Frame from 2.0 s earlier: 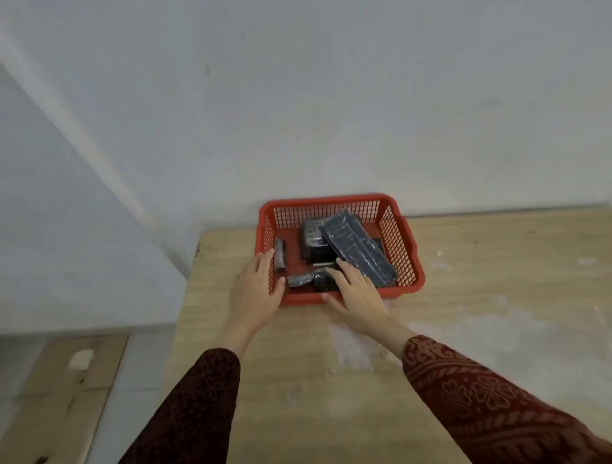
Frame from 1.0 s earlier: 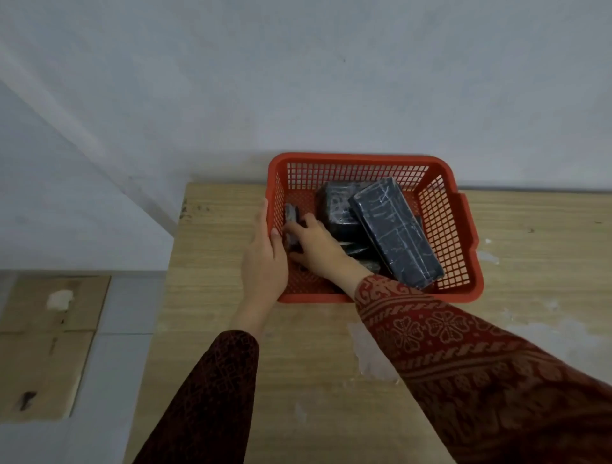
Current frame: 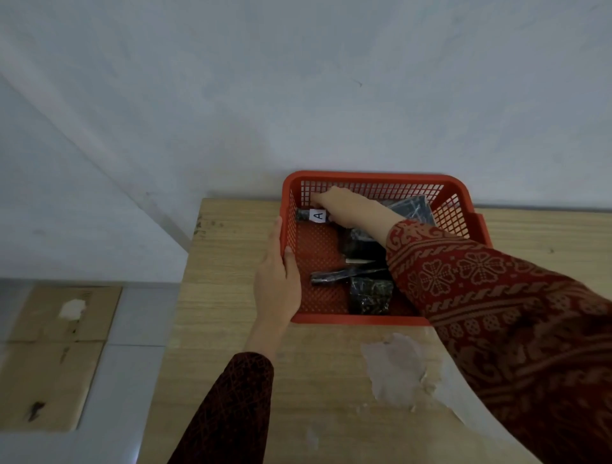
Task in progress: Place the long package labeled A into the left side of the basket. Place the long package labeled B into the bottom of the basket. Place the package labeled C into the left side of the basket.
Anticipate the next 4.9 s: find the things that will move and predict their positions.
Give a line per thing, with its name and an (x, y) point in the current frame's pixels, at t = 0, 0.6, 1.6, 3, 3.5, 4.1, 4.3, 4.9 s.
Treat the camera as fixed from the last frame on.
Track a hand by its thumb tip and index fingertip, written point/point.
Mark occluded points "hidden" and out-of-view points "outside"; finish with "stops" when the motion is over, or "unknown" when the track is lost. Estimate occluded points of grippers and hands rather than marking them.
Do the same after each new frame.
long thin black package labeled B: (342, 275) (342, 275) (339, 250) (342, 310) stops
chunky dark package labeled C: (371, 295) (371, 295) (371, 295) (377, 294) (322, 241) (314, 256) (313, 259) (315, 274)
right hand: (333, 213)/(316, 205) (320, 204)/(316, 197) (330, 243)/(325, 229) (377, 304)/(357, 273) (337, 257)/(334, 240) (327, 271)/(324, 255) (341, 259)/(312, 247) (330, 275)/(329, 276)

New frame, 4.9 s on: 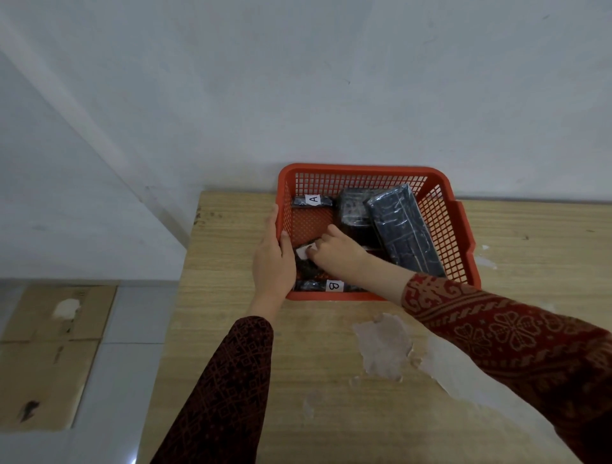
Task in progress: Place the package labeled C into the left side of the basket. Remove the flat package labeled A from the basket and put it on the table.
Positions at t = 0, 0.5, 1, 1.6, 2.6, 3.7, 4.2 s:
chunky dark package labeled C: (310, 259) (302, 236) (303, 221) (308, 223) stops
long flat black package labeled A: (405, 234) (405, 234) (405, 234) (415, 229) (536, 383) (490, 384) (490, 384)
small flat black package labeled C: hidden hidden hidden hidden (427, 271) (361, 265) (315, 260)
left hand: (284, 230)/(274, 204) (283, 229)/(274, 203) (284, 231)/(275, 204) (320, 254)/(315, 240) (372, 309)/(370, 289) (303, 261)/(299, 264) (276, 238)/(277, 236)
right hand: (323, 261)/(323, 262) (303, 227)/(302, 224) (308, 224)/(304, 214) (384, 269)/(417, 215) (460, 352)/(491, 328) (365, 259)/(360, 256) (315, 271)/(313, 247)

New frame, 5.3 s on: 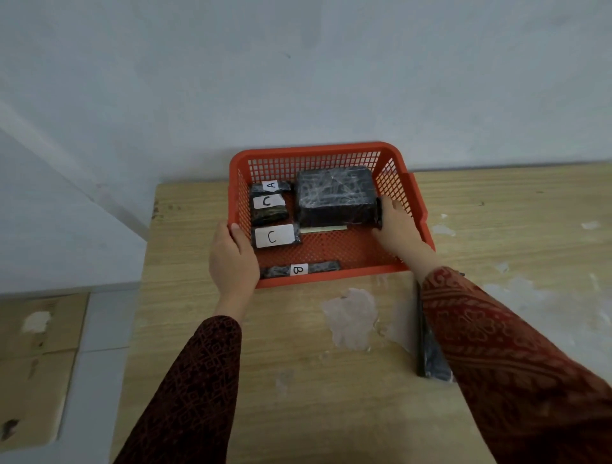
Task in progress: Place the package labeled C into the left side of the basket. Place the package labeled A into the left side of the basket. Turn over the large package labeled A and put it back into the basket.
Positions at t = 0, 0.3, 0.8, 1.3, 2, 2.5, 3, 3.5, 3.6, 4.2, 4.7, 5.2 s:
small black package labeled A: (379, 212) (366, 218) (338, 229) (275, 255) (269, 254) stops
large black box package labeled A: (336, 196) (336, 196) (336, 196) (336, 196) (336, 196) (340, 198) (359, 188) (367, 262) (369, 261) (376, 302) (375, 328) (370, 282)
left hand: (232, 225)/(239, 236) (232, 223)/(238, 233) (233, 222)/(239, 232) (232, 223)/(240, 234) (232, 222)/(228, 216) (309, 214)/(297, 196) (336, 186)/(301, 158) (333, 271)/(308, 239) (336, 280)/(311, 247) (364, 273)/(335, 236) (376, 304)/(352, 269) (326, 271)/(302, 278)
right hand: (377, 230)/(381, 199) (386, 218)/(383, 203) (346, 229)/(340, 223) (283, 252)/(288, 244) (351, 247)/(350, 245) (357, 222)/(378, 201) (381, 225)/(404, 182) (415, 246)/(422, 242) (417, 252)/(419, 246) (394, 293)/(392, 266) (417, 280)/(412, 264) (426, 265)/(417, 260)

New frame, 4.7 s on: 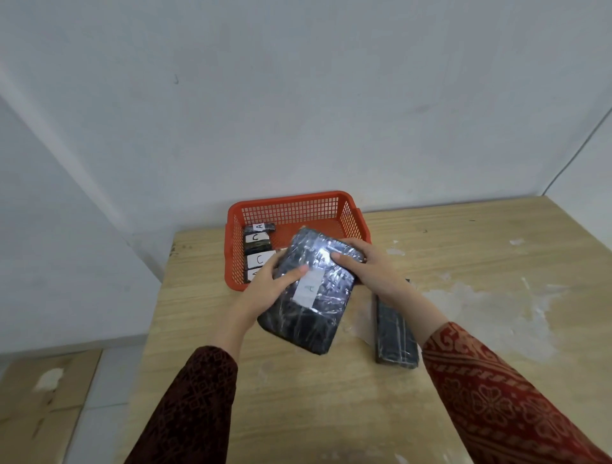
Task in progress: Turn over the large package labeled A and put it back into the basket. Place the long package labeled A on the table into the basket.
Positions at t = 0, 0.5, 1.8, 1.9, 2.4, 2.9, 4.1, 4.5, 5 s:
long flat black package labeled A: (396, 327) (396, 327) (396, 327) (396, 327) (391, 320) (425, 328) (285, 299) (305, 310) (306, 281)
large black box package labeled A: (311, 289) (316, 271) (307, 220) (307, 217) (309, 223) stops
left hand: (307, 268)/(299, 257) (283, 262)/(270, 272) (311, 234)/(283, 214) (310, 233)/(289, 213) (367, 312)/(394, 295) (410, 316)/(415, 292) (272, 265)/(269, 263) (301, 287)/(299, 281) (256, 278)/(251, 284)
right hand: (333, 253)/(330, 245) (351, 255)/(351, 257) (320, 236)/(329, 216) (329, 244)/(335, 226) (366, 355)/(399, 328) (450, 335)/(436, 321) (300, 307)/(298, 286) (326, 274)/(329, 258) (347, 275)/(357, 267)

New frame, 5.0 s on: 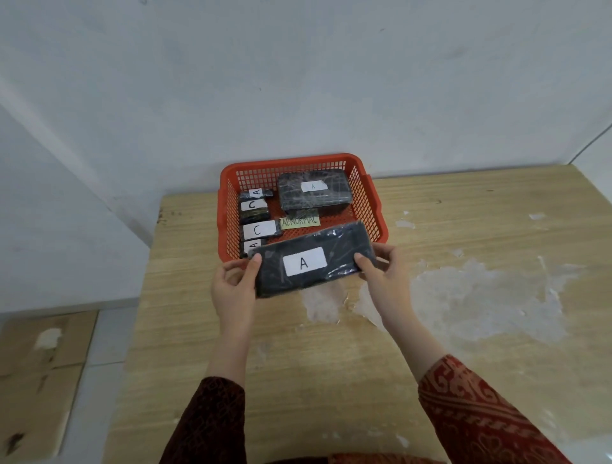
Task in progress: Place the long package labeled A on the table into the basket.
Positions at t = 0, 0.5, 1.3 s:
long flat black package labeled A: (311, 259) (319, 226) (316, 223)
left hand: (255, 257)/(248, 263) (289, 236)/(276, 222) (294, 232)/(286, 223)
right hand: (358, 256)/(370, 246) (357, 231)/(367, 212) (339, 233)/(350, 234)

